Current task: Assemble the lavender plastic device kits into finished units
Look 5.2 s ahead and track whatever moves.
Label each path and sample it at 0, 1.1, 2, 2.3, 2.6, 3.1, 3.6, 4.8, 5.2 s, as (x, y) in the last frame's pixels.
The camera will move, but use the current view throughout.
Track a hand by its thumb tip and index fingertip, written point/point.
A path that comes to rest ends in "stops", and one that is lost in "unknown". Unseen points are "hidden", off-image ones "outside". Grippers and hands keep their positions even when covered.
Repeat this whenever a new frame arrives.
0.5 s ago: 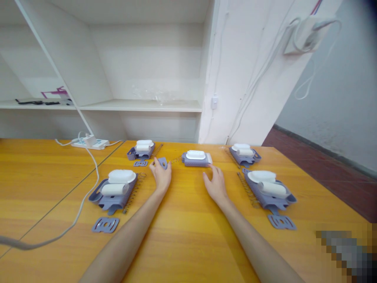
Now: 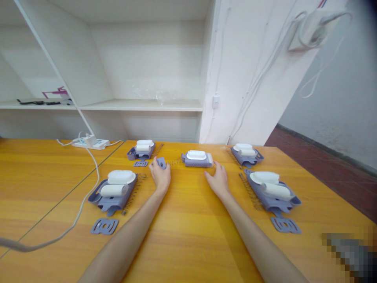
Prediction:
lavender device body with white oval brush: (197, 159) (197, 165) (195, 167) (196, 168) (195, 168) (194, 168) (195, 169) stops
lavender end cap: (161, 163) (167, 162) (174, 164) (174, 164) (175, 164) (174, 164) (177, 167) stops
left hand: (167, 163)/(156, 156) (173, 161)/(165, 158) (176, 163)/(174, 158) (178, 169)/(172, 155) (178, 172)/(174, 156) (178, 167)/(171, 154) (183, 169)/(182, 160) (181, 173)/(183, 160) (181, 173)/(184, 160)
right hand: (207, 171)/(213, 161) (204, 172)/(207, 162) (202, 175)/(204, 161) (200, 177)/(205, 159) (199, 178)/(204, 161) (199, 178)/(204, 160) (199, 178)/(203, 161) stops

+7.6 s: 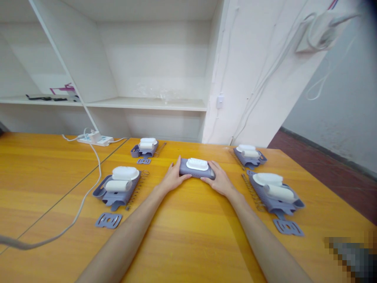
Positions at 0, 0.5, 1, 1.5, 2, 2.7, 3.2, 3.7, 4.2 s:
lavender device body with white oval brush: (198, 168) (198, 165) (197, 160) (198, 160) (198, 154) stops
lavender end cap: (183, 167) (184, 165) (194, 169) (196, 169) (197, 162) stops
left hand: (190, 175)/(182, 157) (189, 173)/(185, 158) (193, 176)/(191, 168) (190, 174)/(191, 175) (191, 176)/(193, 171) stops
right hand: (203, 177)/(207, 161) (205, 173)/(210, 161) (205, 173)/(207, 161) (202, 174)/(199, 171) (200, 172)/(201, 161) (200, 171)/(204, 158) (202, 169)/(206, 162) (198, 173)/(203, 162) (200, 173)/(202, 165)

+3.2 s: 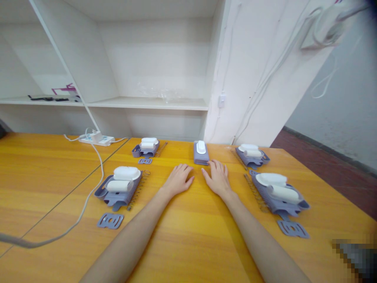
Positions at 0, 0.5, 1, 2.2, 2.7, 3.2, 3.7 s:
white oval brush piece: (271, 179) (271, 179) (271, 179) (271, 179) (265, 179) (241, 172) (203, 171)
left hand: (194, 177)/(195, 171) (194, 178)/(195, 171) (194, 177)/(194, 170) (193, 177)/(194, 170) (193, 177)/(194, 171) (193, 177)/(194, 171) (200, 185)/(196, 169)
right hand: (204, 169)/(208, 162) (200, 173)/(204, 162) (202, 173)/(204, 165) (251, 175)/(264, 169) (255, 178)/(267, 177) (235, 174)/(242, 169) (199, 175)/(205, 171)

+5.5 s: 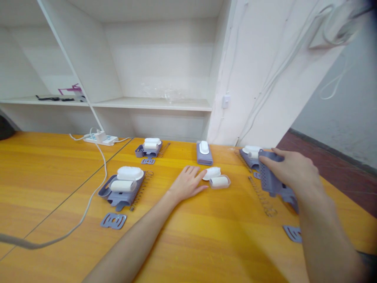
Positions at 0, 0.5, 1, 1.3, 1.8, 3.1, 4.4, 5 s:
white oval brush piece: (211, 173) (212, 172) (210, 172) (209, 171) (209, 170) (196, 168) (184, 165) (183, 164)
white lint roller in frame: (219, 182) (219, 182) (214, 183) (212, 183) (211, 183) (209, 182) (197, 172) (195, 173)
hollow lavender housing shell: (274, 176) (244, 186) (236, 189) (233, 187) (233, 187) (231, 186) stops
left hand: (208, 189)/(208, 173) (213, 192)/(215, 181) (214, 192)/(210, 181) (214, 194)/(213, 173) (213, 193)/(213, 176) (210, 190)/(204, 180) (203, 178)/(193, 172) (205, 180)/(192, 173)
right hand: (260, 155)/(270, 152) (231, 168)/(235, 163) (221, 172)/(227, 168) (218, 171)/(225, 167) (218, 170)/(224, 167) (218, 170)/(224, 167) (214, 172)/(218, 168) (214, 172)/(218, 168)

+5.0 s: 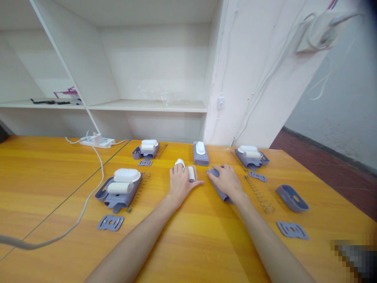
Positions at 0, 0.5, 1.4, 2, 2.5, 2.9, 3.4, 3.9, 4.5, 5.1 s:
left hand: (201, 180)/(188, 173) (199, 178)/(188, 172) (202, 182)/(196, 175) stops

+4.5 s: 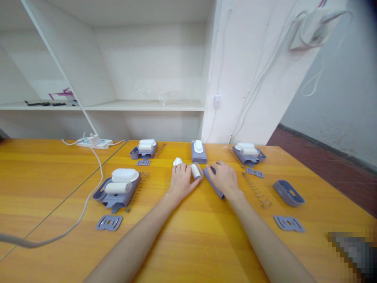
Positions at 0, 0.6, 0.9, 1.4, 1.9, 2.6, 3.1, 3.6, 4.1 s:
white lint roller in frame: (196, 171) (196, 170) (195, 171) (193, 168) (193, 168) (193, 168) (192, 168) (191, 168) (188, 167)
hollow lavender housing shell: (216, 182) (216, 181) (216, 181) (219, 176) (225, 172) stops
left hand: (200, 178)/(192, 172) (200, 178)/(192, 171) (200, 178)/(192, 172) (197, 175)/(189, 171) (197, 175)/(189, 170) (196, 175)/(193, 169) (196, 175)/(191, 170) (194, 174)/(190, 170) (192, 173)/(189, 168)
right hand: (208, 166)/(211, 169) (209, 165)/(212, 171) (211, 165)/(213, 171) (208, 172)/(210, 172) (218, 172)/(214, 166) (214, 172)/(213, 165) stops

